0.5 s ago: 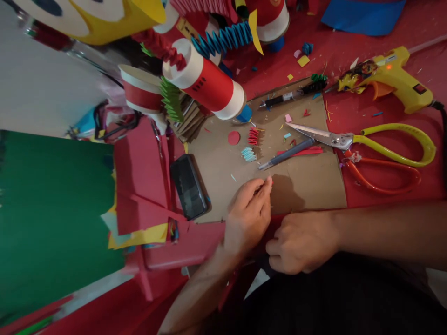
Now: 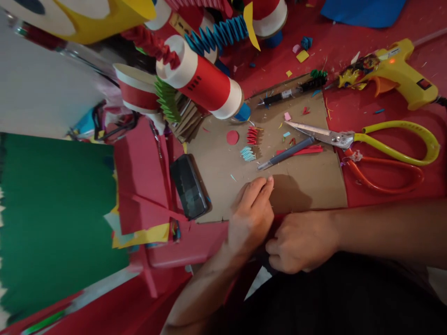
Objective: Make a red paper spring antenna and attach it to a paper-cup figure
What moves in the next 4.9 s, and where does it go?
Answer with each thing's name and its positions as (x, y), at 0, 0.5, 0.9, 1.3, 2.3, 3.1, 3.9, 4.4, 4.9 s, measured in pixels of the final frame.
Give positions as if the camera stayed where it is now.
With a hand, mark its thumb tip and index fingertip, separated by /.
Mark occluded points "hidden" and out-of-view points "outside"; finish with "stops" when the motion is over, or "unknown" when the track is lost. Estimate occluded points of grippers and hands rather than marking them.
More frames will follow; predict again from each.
small red folded paper spring: hidden hidden (270, 184) (269, 184) (271, 182) (271, 183) (271, 183) (264, 180) (192, 161)
left hand: (266, 189)/(280, 180) (265, 188)/(279, 181) (267, 185)/(274, 169) (258, 189)/(255, 175) (269, 179)/(275, 183) (224, 170)/(225, 182) (268, 180)/(274, 178) (261, 178)/(267, 179) (208, 159)/(199, 164)

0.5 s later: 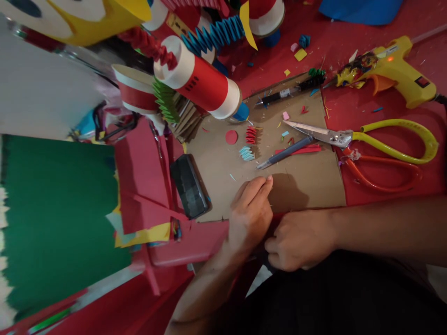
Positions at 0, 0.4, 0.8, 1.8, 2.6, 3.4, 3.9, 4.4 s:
small red folded paper spring: hidden (269, 184) (268, 184) (270, 181) (270, 183) (269, 182) (262, 180) (189, 162)
left hand: (264, 188)/(278, 181) (266, 185)/(272, 169) (257, 188)/(253, 174) (268, 179)/(274, 182) (222, 170)/(224, 182) (267, 180)/(272, 178) (260, 177)/(265, 178) (207, 159)/(197, 165)

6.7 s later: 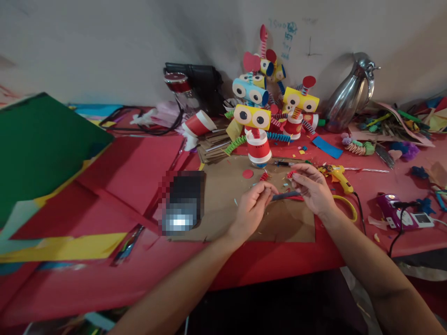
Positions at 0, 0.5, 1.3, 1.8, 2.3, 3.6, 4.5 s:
small red folded paper spring: (291, 175) (290, 176) (275, 190) (270, 183) (244, 168) (247, 170) (261, 177)
left hand: (276, 188)/(276, 198) (268, 185)/(271, 187) (277, 191)/(279, 185) (274, 187)/(275, 184) (252, 171)/(245, 168) (246, 168)/(245, 163) (262, 175)/(257, 172)
right hand: (292, 176)/(291, 169) (291, 177)/(290, 175) (279, 190)/(275, 191) (278, 186)/(273, 195) (283, 185)/(289, 200) (282, 186)/(282, 196) (340, 181)/(343, 174)

